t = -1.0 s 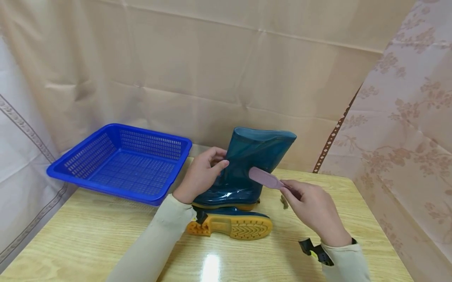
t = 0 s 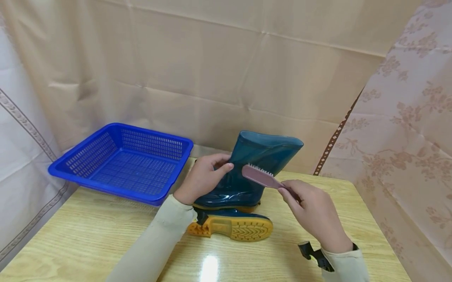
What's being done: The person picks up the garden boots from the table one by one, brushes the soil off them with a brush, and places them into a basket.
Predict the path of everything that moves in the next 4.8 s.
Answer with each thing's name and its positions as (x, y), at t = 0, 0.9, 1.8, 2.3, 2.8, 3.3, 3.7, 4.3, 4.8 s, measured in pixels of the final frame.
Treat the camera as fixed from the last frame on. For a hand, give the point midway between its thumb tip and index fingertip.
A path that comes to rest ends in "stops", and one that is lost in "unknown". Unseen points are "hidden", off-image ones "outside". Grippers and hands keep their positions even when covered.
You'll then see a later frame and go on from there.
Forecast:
pink cleaning brush: (265, 179) (270, 191) (269, 184) (267, 184) (267, 179) (268, 188) (270, 193) (273, 172) (263, 183)
right hand: (280, 189) (281, 200) (282, 195) (280, 196) (281, 192) (281, 198) (283, 203) (283, 191) (277, 201)

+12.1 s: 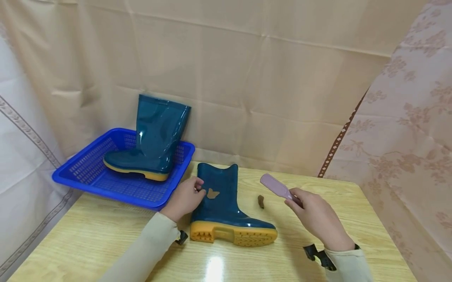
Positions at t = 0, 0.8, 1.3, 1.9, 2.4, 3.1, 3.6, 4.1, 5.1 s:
teal rubber boot with yellow sole: (222, 211) (224, 208) (233, 209) (253, 191) (252, 193) (246, 193) (240, 185) (236, 189) (235, 179)
pink cleaning brush: (279, 189) (278, 191) (281, 189) (288, 175) (274, 176) (264, 180) (257, 168) (256, 177) (255, 174)
left hand: (206, 186) (201, 189) (211, 180) (229, 169) (232, 169) (230, 164) (223, 159) (219, 162) (215, 161)
right hand: (287, 201) (286, 203) (289, 201) (294, 187) (285, 185) (276, 187) (267, 178) (265, 185) (265, 182)

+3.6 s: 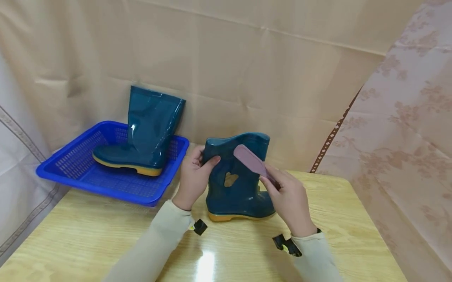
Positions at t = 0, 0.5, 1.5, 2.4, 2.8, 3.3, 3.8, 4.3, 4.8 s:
teal rubber boot with yellow sole: (237, 181) (233, 185) (232, 175) (233, 175) (232, 174) (231, 174) (230, 177) (229, 174) (228, 173)
pink cleaning brush: (254, 164) (252, 173) (251, 170) (239, 175) (238, 178) (241, 179) (239, 179) (241, 173) (237, 185)
left hand: (219, 155) (214, 158) (211, 156) (212, 154) (209, 153) stops
right hand: (263, 174) (261, 181) (260, 178) (252, 184) (250, 186) (253, 187) (251, 186) (253, 183) (249, 190)

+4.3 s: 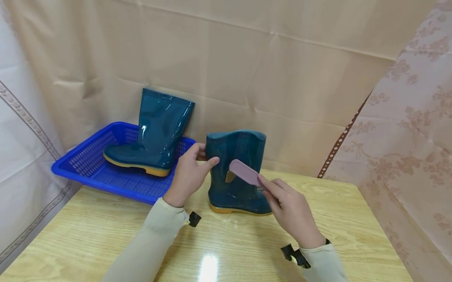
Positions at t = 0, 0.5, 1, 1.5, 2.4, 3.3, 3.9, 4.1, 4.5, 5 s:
pink cleaning brush: (249, 175) (244, 186) (247, 183) (244, 180) (244, 181) (246, 183) (244, 183) (245, 186) (247, 182) (246, 187)
right hand: (260, 185) (256, 192) (259, 190) (257, 190) (258, 189) (258, 191) (257, 191) (257, 193) (259, 191) (258, 195)

